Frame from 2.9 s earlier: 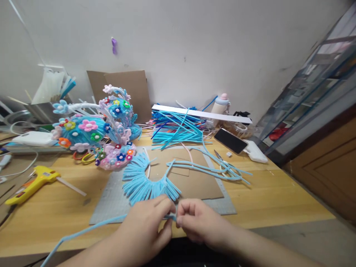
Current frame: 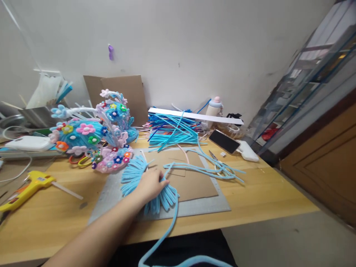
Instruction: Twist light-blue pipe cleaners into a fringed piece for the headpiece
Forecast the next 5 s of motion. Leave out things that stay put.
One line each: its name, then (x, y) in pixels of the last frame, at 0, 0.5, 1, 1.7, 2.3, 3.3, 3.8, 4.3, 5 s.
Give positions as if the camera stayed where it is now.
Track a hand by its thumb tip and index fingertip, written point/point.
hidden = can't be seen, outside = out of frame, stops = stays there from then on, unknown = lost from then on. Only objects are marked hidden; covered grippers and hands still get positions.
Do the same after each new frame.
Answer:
light-blue fringed pipe cleaner piece: (148, 190) (138, 177) (144, 164) (144, 188) (145, 184) (154, 172) (151, 178) (149, 182) (149, 184)
small bunch of light-blue pipe cleaners: (206, 170) (206, 170) (206, 170) (200, 166) (209, 141) (218, 157) stops
left hand: (169, 180)/(163, 181) (147, 154)/(143, 158) (150, 143)/(146, 147) (150, 168)/(145, 175) (148, 169)/(145, 175) (157, 157)/(159, 161) (160, 163)/(164, 163) (161, 164)/(160, 166) (161, 166)/(161, 170)

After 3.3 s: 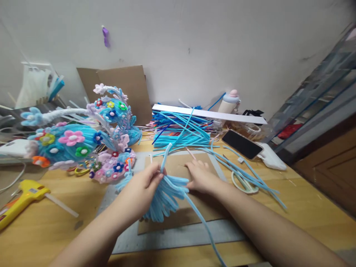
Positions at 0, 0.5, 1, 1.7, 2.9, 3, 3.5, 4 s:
light-blue fringed pipe cleaner piece: (160, 196) (156, 201) (154, 207) (153, 212) (153, 208) (153, 208) (155, 202) (154, 201)
small cardboard template: (181, 174) (188, 175) (186, 185) (186, 187) (178, 176) (178, 175) (177, 168) (175, 166)
left hand: (164, 175)/(166, 179) (168, 179)/(173, 177) (168, 182)/(168, 183) (168, 185)/(169, 188) (168, 178)/(162, 186) (166, 176)/(161, 185) (164, 172)/(158, 179) (160, 170)/(155, 177)
right hand: (184, 188)/(185, 168) (192, 168)/(191, 169) (191, 176)/(189, 176) (191, 178)/(190, 178) (180, 200)/(180, 197) (181, 195)/(180, 197) (181, 187)/(186, 194) (182, 188)/(188, 195)

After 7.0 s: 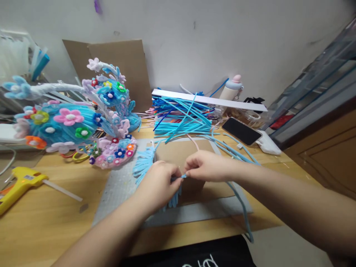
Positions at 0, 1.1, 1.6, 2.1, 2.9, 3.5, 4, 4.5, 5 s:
light-blue fringed pipe cleaner piece: (151, 178) (162, 190) (161, 187) (163, 223) (163, 197) (163, 186) (163, 221) (160, 212) (163, 184)
small cardboard template: (192, 189) (189, 167) (190, 167) (207, 221) (191, 172) (188, 160) (203, 223) (197, 209) (187, 158)
left hand: (180, 179)/(180, 181) (178, 166)/(173, 171) (171, 162)/(166, 166) (185, 201)/(181, 200) (179, 171)/(173, 174) (167, 158)/(163, 162) (186, 205)/(182, 204) (181, 193)/(179, 194) (170, 160)/(166, 163)
right hand: (189, 174)/(187, 177) (184, 181)/(189, 190) (187, 194)/(186, 203) unknown

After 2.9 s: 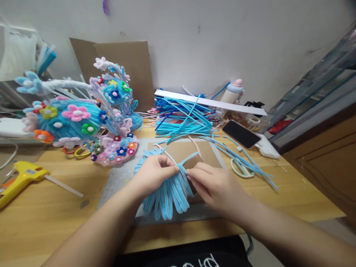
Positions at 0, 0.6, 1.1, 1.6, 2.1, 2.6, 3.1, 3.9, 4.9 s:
light-blue fringed pipe cleaner piece: (165, 194) (166, 183) (165, 217) (162, 209) (165, 182) (163, 181) (165, 211) (165, 195) (167, 218)
small cardboard template: (192, 171) (191, 159) (204, 220) (198, 207) (190, 157) (191, 160) (206, 207) (195, 171) (210, 219)
left hand: (182, 169)/(175, 173) (171, 156)/(166, 160) (188, 202)/(184, 201) (183, 191)/(180, 192) (173, 158)/(168, 161) (170, 158)/(166, 160) (184, 189)/(180, 188) (179, 169)/(174, 171) (186, 198)/(180, 194)
right hand: (193, 179)/(189, 183) (194, 187)/(194, 195) (189, 201)/(191, 201) (193, 184)/(197, 190) (197, 178)/(192, 180) (194, 187)/(194, 197) unknown

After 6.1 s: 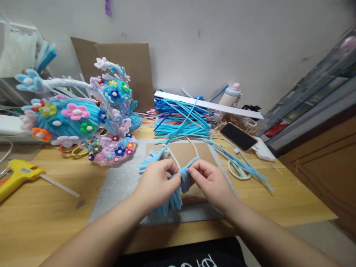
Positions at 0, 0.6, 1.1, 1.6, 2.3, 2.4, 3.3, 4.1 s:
light-blue fringed pipe cleaner piece: (166, 193) (159, 179) (158, 179) (158, 179) (156, 177) (156, 178) (161, 173) (169, 183)
small cardboard template: (195, 188) (193, 182) (193, 183) (191, 179) (195, 185) (195, 185) (199, 189) (187, 155)
left hand: (180, 175)/(177, 179) (178, 174)/(177, 178) (178, 173)/(177, 177) (177, 174)/(177, 176) (180, 176)/(179, 181) (181, 178)/(181, 183) (191, 188)/(189, 190) (177, 166)/(174, 170)
right hand: (190, 169)/(192, 177) (189, 166)/(191, 159) (189, 167)/(186, 165) (187, 168)/(189, 169) (196, 178)/(186, 175) (198, 177)/(188, 177) (200, 180)/(204, 185) (187, 177)/(180, 159)

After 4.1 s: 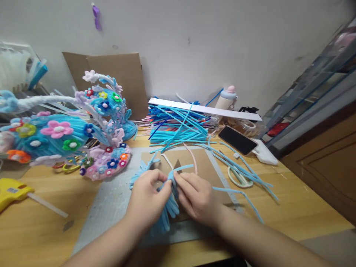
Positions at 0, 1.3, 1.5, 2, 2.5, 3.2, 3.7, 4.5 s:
light-blue fringed pipe cleaner piece: (161, 200) (152, 183) (154, 183) (154, 185) (159, 197) (152, 205) (155, 201) (166, 209)
small cardboard template: (179, 169) (195, 196) (196, 195) (197, 195) (194, 191) (206, 164) (197, 172) (197, 172)
left hand: (169, 181)/(167, 184) (173, 191)/(186, 185) (175, 192)/(187, 184) (177, 193)/(186, 190) (180, 191)/(184, 181) (171, 180)/(168, 188) (165, 169)/(168, 167) (176, 188)/(175, 192)
right hand: (181, 191)/(173, 173) (205, 196)/(193, 185) (200, 193)/(190, 180) (194, 196)/(185, 184) (191, 192)/(184, 188) (207, 156)/(202, 153) (168, 192)/(163, 175) (181, 186)/(178, 184)

